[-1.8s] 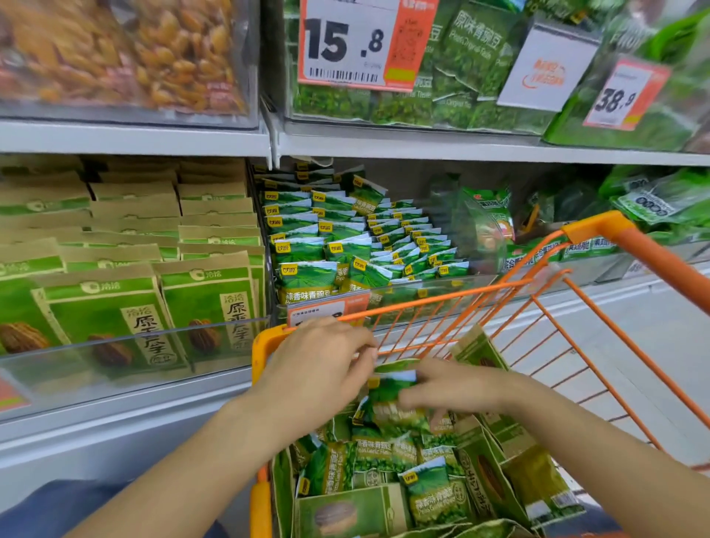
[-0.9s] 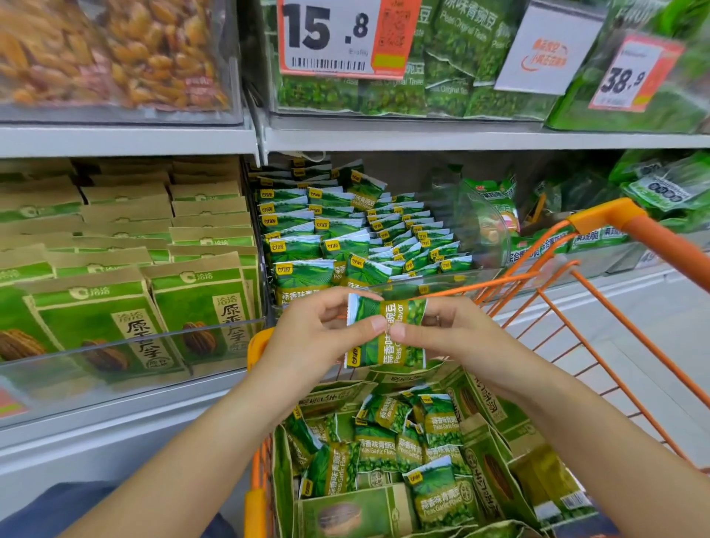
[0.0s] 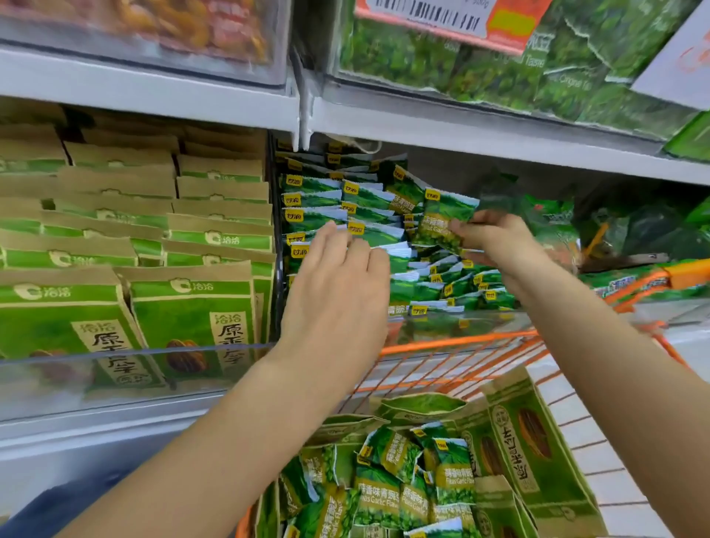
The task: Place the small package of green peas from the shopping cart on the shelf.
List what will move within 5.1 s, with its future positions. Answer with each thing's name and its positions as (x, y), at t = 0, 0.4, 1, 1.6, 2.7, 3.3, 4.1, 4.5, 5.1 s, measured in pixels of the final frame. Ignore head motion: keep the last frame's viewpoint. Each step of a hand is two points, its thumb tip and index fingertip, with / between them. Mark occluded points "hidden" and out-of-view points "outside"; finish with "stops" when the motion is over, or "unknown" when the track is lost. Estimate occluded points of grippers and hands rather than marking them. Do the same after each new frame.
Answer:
small green pea packet: (444, 220) (414, 181) (399, 187) (401, 185) (401, 185) hidden hidden hidden hidden
small green pea packet: (453, 469) (453, 469) (453, 469) (450, 470) (448, 217) (401, 198) stops
left hand: (363, 280)/(362, 273) (362, 275)/(360, 262) (360, 282)/(363, 268) (409, 408)/(401, 414) (402, 323)/(382, 294) (396, 316)/(388, 284) (376, 295)/(371, 289) (368, 294)/(369, 275) (370, 290)/(362, 294)
right hand: (447, 223)/(461, 220) (414, 190)/(424, 186) (414, 196)/(428, 185) (448, 461)/(449, 433) (451, 223)/(466, 212) (417, 203)/(422, 205) (409, 304)/(414, 306) (426, 266)/(429, 272) (400, 297)/(407, 292)

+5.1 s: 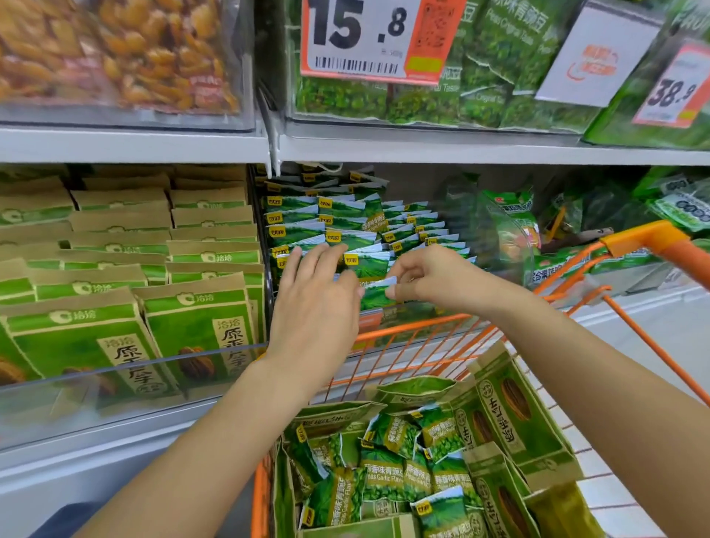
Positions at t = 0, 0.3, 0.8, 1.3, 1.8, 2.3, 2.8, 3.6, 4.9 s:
small green pea packet: (393, 434) (393, 434) (393, 434) (393, 434) (393, 434) (393, 434) (400, 425) (412, 280) (364, 288)
left hand: (351, 289)/(345, 294) (353, 285)/(352, 293) (368, 284)/(358, 304) (352, 276)/(350, 229) (354, 290)/(353, 248) (376, 410)/(363, 400) (403, 393)/(384, 373) (383, 283)/(380, 246) (324, 249)/(322, 196)
right hand: (378, 292)/(384, 287) (367, 299)/(379, 309) (366, 297)/(377, 314) (362, 267)/(377, 272) (376, 255)/(385, 275) (419, 449)/(433, 423) (407, 411)/(408, 418) (414, 284)/(444, 300) (369, 285)/(377, 267)

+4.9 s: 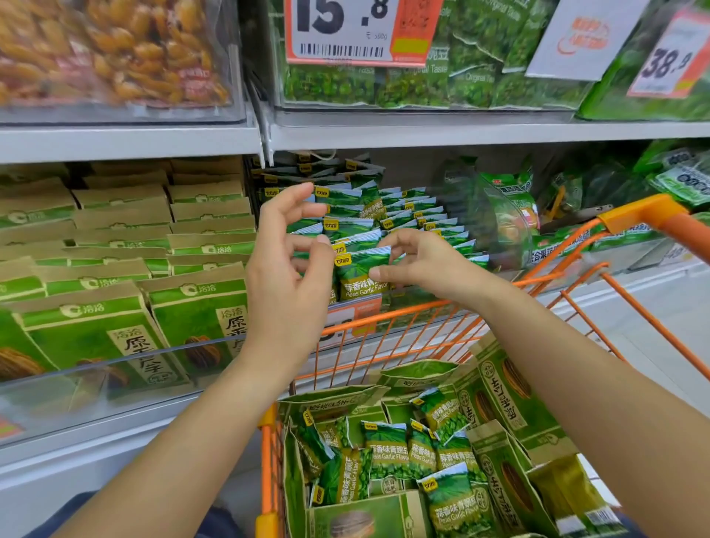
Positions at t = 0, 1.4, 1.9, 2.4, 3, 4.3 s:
small green pea packet: (387, 449) (420, 379) (412, 207) (384, 207) (378, 203) (373, 208)
left hand: (320, 236)/(315, 184) (429, 396)/(406, 383) (370, 280)/(360, 246) (369, 282)/(365, 246) (369, 280)/(365, 246) (348, 425)/(346, 422)
right hand: (368, 271)/(375, 253) (418, 379)/(420, 362) (410, 203)/(417, 194) (369, 205)/(379, 195) (383, 162)/(405, 176) (465, 493)/(442, 451)

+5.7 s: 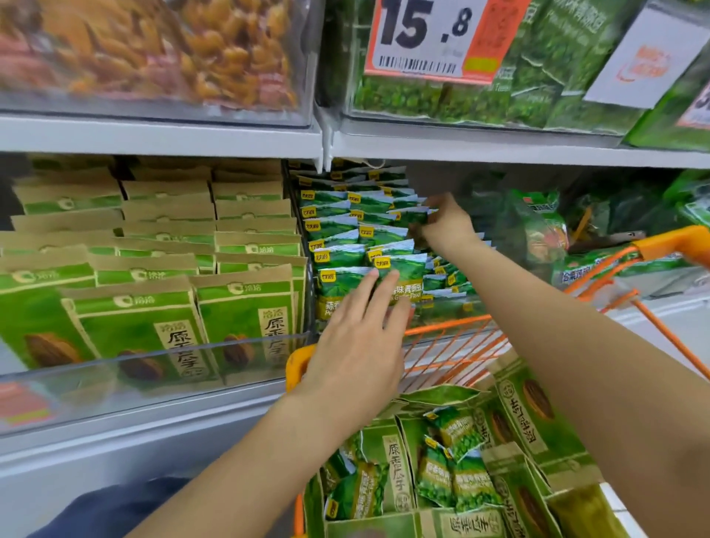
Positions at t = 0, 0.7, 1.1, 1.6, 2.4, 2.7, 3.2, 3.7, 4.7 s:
small green pea packet: hidden outside (431, 441) (477, 246) (433, 235) (433, 235) (433, 235) (433, 235) hidden
small green pea packet: (337, 466) (337, 466) (337, 466) (337, 466) (337, 466) (325, 451) (331, 443) (432, 373) (427, 230)
left hand: (391, 357)/(396, 308) (402, 367)/(410, 347) (452, 377)/(438, 351) (419, 319)/(411, 286) (399, 331)/(412, 340) (388, 331)/(406, 337) (397, 339)/(412, 350) (436, 385)/(396, 388) (410, 301)/(414, 287)
right hand: (413, 228)/(424, 206) outside (455, 392)/(460, 409) (483, 246)/(485, 234) (401, 371)/(416, 386) (315, 449)/(352, 473) (334, 453)/(352, 457) (450, 358)/(457, 357) (449, 217)/(461, 206)

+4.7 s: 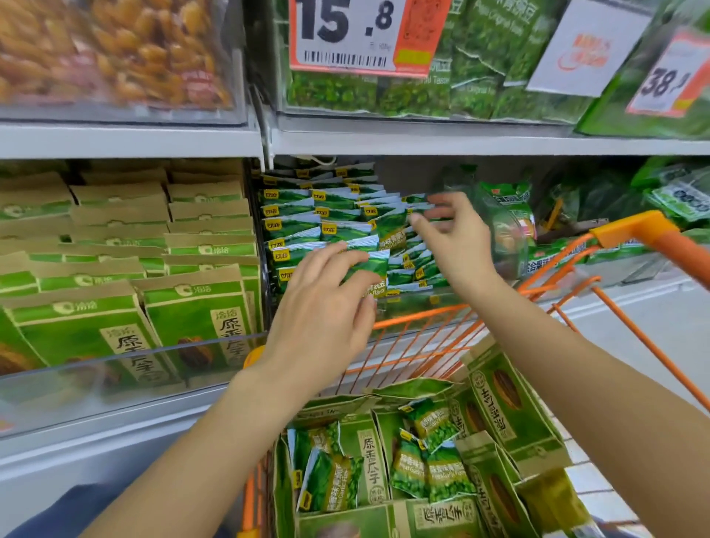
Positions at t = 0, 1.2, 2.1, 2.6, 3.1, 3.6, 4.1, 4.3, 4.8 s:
small green pea packet: (432, 423) (420, 357) (412, 238) (398, 245) (397, 250) (400, 251) (400, 251) (400, 251) hidden
small green pea packet: (447, 473) (447, 473) (447, 473) (447, 473) (447, 473) (444, 474) (442, 489) (428, 449) (444, 249)
left hand: (368, 296)/(374, 282) (439, 394)/(418, 384) (369, 332)/(365, 300) (368, 329)/(368, 301) (368, 328)/(367, 310) (359, 412)/(346, 390) (365, 411)/(353, 384) (436, 443)/(429, 359) (440, 230)/(440, 229)
right hand: (411, 211)/(424, 200) (397, 358)/(408, 331) (419, 239)/(420, 226) (390, 253)/(392, 200) (398, 249)/(425, 206) (432, 475)/(431, 434) (448, 453)/(441, 463) (434, 409)/(431, 412) (469, 409)/(467, 375)

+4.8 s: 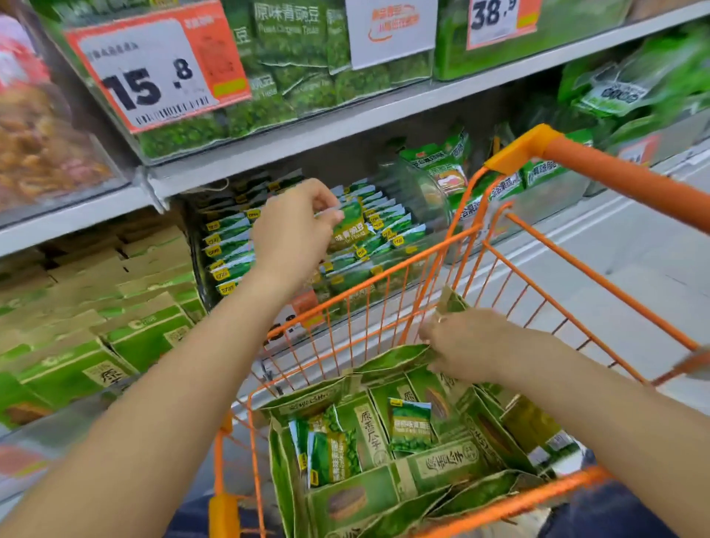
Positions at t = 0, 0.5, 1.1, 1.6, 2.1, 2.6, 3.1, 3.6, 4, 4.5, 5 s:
small green pea packet: (346, 225) (339, 245) (336, 243) (336, 243) hidden hidden hidden hidden hidden hidden hidden
small green pea packet: (331, 457) (331, 457) (334, 461) (367, 298) (359, 260) (347, 244) (336, 250) (326, 246) hidden hidden hidden
small green pea packet: (410, 426) (410, 426) (410, 426) (410, 426) (410, 426) (410, 426) (411, 432) (369, 328) (338, 228) (345, 250) (346, 242)
left hand: (341, 210)/(337, 210) (336, 234)/(325, 230) (332, 463)/(332, 428) (374, 310)/(363, 296) (349, 249)/(343, 238) (346, 229)/(332, 216) (325, 256)/(322, 237) (382, 286)/(380, 273) (346, 229)/(326, 207) (355, 246)/(322, 254) (357, 255)/(329, 248)
right hand: (422, 357)/(421, 328) (406, 385)/(394, 348) (368, 364)/(371, 370) (372, 319)/(379, 309) (389, 266)/(386, 264) (398, 360)/(405, 355) (420, 438)/(412, 399) (373, 325)/(378, 322) (391, 248)/(388, 247) (387, 282)/(382, 284) (394, 285)/(388, 269)

